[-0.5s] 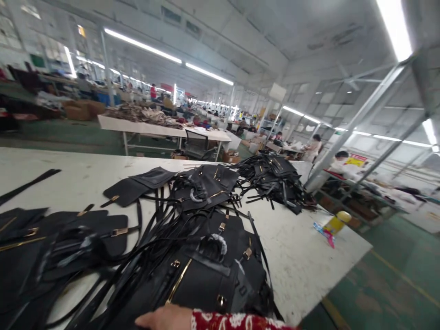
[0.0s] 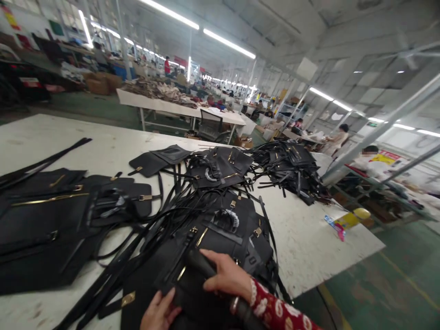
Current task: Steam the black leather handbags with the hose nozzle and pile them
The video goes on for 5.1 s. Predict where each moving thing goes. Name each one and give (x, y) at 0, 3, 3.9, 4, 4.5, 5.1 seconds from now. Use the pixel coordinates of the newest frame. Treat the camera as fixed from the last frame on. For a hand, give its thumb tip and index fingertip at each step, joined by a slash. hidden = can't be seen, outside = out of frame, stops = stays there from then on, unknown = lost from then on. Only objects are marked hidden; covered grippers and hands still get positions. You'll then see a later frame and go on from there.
black nozzle with grey ribbed hose: (210, 271) (246, 212) (271, 254) (269, 253) (256, 243) (194, 245)
black leather handbag with gold zipper: (194, 270) (186, 179) stops
black leather handbag with gold zipper: (141, 293) (204, 261) (202, 257) (203, 258) (205, 264) (185, 284)
left hand: (177, 292)/(172, 286) (237, 252)/(237, 235) (244, 253)/(233, 228) (243, 254)/(233, 229) (247, 273)/(237, 242) (203, 300)/(202, 274)
right hand: (203, 295)/(195, 256) (243, 214)/(240, 203) (278, 270)/(263, 241) (273, 268)/(261, 240) (259, 254)/(253, 230) (195, 254)/(185, 238)

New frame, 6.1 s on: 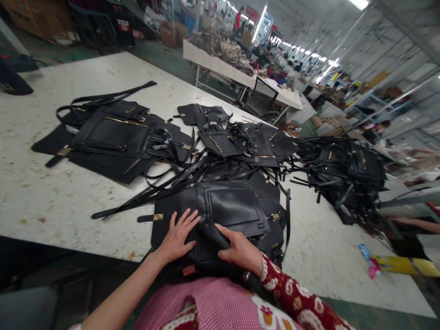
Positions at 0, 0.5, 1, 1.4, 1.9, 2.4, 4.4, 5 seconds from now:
black nozzle with grey ribbed hose: (219, 238) (229, 220) (239, 255) (235, 242) (234, 240) (238, 225) (318, 232) (307, 262)
black leather handbag with gold zipper: (210, 218) (210, 222) (211, 219) (211, 219) (209, 215) (211, 218) (242, 204) (233, 222)
left hand: (193, 241)/(202, 219) (191, 238)/(191, 221) (203, 240)/(201, 241) (203, 242)/(201, 242) (207, 232)/(206, 234) (211, 237)/(210, 234) (247, 180)/(245, 183) (249, 237)/(259, 221)
right hand: (225, 260)/(215, 229) (229, 235)/(228, 207) (249, 282)/(236, 242) (241, 265)/(231, 230) (243, 262)/(231, 225) (239, 242)/(234, 211) (320, 245)/(316, 218) (310, 283)/(307, 250)

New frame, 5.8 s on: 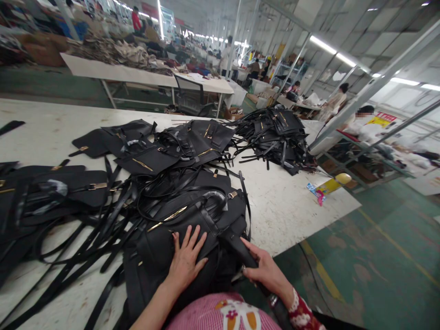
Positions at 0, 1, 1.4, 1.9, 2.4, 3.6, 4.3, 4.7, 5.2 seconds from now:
black nozzle with grey ribbed hose: (241, 251) (216, 200) (218, 214) (198, 190) (168, 312) (190, 241) (161, 232) (160, 245) (229, 225)
black leather handbag with gold zipper: (175, 247) (182, 253) (185, 253) (181, 255) (191, 251) (194, 260) (187, 267) (184, 267) (195, 243)
left hand: (202, 257)/(207, 235) (198, 277)/(209, 266) (195, 275)/(207, 266) (190, 300)/(200, 297) (126, 322)/(134, 308) (154, 253)/(159, 241) (157, 258)/(160, 242) (161, 254)/(166, 239) (195, 220)/(194, 217)
right hand: (248, 276)/(240, 241) (213, 207)/(212, 195) (220, 219)/(213, 204) (195, 201)/(194, 184) (188, 324)/(154, 309) (196, 268)/(192, 230) (163, 252)/(158, 224) (167, 264)/(157, 234) (226, 240)/(229, 218)

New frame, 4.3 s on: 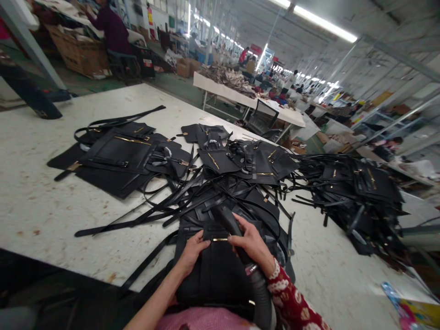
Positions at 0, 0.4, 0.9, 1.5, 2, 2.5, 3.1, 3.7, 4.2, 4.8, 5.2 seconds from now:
black nozzle with grey ribbed hose: (230, 223) (227, 234) (284, 258) (321, 277) (276, 252) (253, 213) (300, 282) (314, 293) (267, 277) (295, 265) (284, 273)
black leather handbag with gold zipper: (217, 266) (214, 264) (231, 248) (211, 141) (193, 153) stops
black leather handbag with gold zipper: hidden hidden hidden (222, 254) (218, 255) (214, 255) (220, 244) (226, 259) (221, 251) (233, 249) (244, 248)
left hand: (212, 241)/(215, 229) (215, 239)/(219, 229) (250, 230)/(248, 226) (252, 121)/(245, 113) (230, 253)/(243, 241) (225, 276)/(240, 255) (236, 234)/(243, 220) outside (211, 272)/(227, 255) (245, 253)/(252, 254) (229, 250)/(233, 234)
right hand: (229, 241)/(227, 215) (229, 255)/(227, 223) (282, 272)/(282, 250) (318, 290)/(326, 279) (277, 267)/(277, 243) (252, 219)/(249, 209) (300, 296)/(302, 271) (315, 321)/(317, 287) (268, 295)/(265, 263) (296, 279)/(300, 256) (285, 292)/(286, 263)

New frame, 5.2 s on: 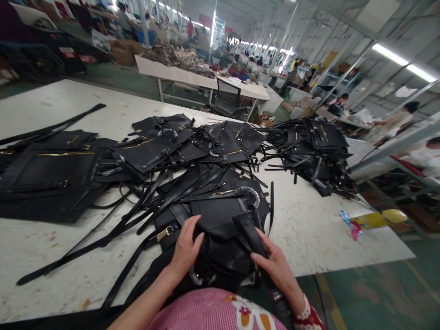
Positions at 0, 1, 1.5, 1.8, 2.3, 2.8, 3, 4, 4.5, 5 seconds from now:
black nozzle with grey ribbed hose: (252, 238) (247, 254) (218, 259) (224, 244) (226, 269) (227, 256) (230, 252) (204, 229) (238, 228) (237, 198)
black leather handbag with gold zipper: (214, 229) (216, 230) (214, 229) (214, 227) (216, 228) (218, 232) (219, 234) (224, 233) (217, 253) (223, 243)
left hand: (203, 236)/(204, 220) (201, 234)/(196, 236) (200, 237)/(193, 239) (203, 239)/(196, 241) (205, 239)/(199, 243) (216, 262)/(217, 263) (206, 242)/(205, 239) (198, 231)/(197, 224) (189, 270)/(185, 248) (197, 247)/(196, 247)
right hand: (253, 253)/(254, 229) (252, 284)/(250, 246) (225, 282)/(218, 248) (227, 266)/(223, 234) (233, 298)/(225, 257) (234, 281)/(228, 244) (237, 274)/(230, 240) (206, 244)/(200, 223) (237, 239)/(234, 217) (234, 200)/(231, 194)

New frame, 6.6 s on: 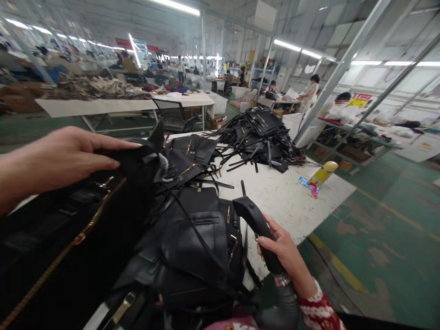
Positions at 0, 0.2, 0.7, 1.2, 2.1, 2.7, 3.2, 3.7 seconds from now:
black nozzle with grey ribbed hose: (256, 222) (258, 234) (227, 263) (216, 238) (168, 239) (180, 229) (172, 237) (174, 244)
black leather handbag with gold zipper: hidden (137, 227) (144, 274) (143, 285) (158, 301) (157, 289) (170, 295) (151, 311)
right hand: (258, 238)/(258, 213) (261, 252)/(262, 227) (233, 287)/(229, 253) (218, 253)/(218, 230) (169, 247)/(165, 240) (178, 236)/(177, 220) (171, 245)/(172, 227) (171, 258)/(179, 230)

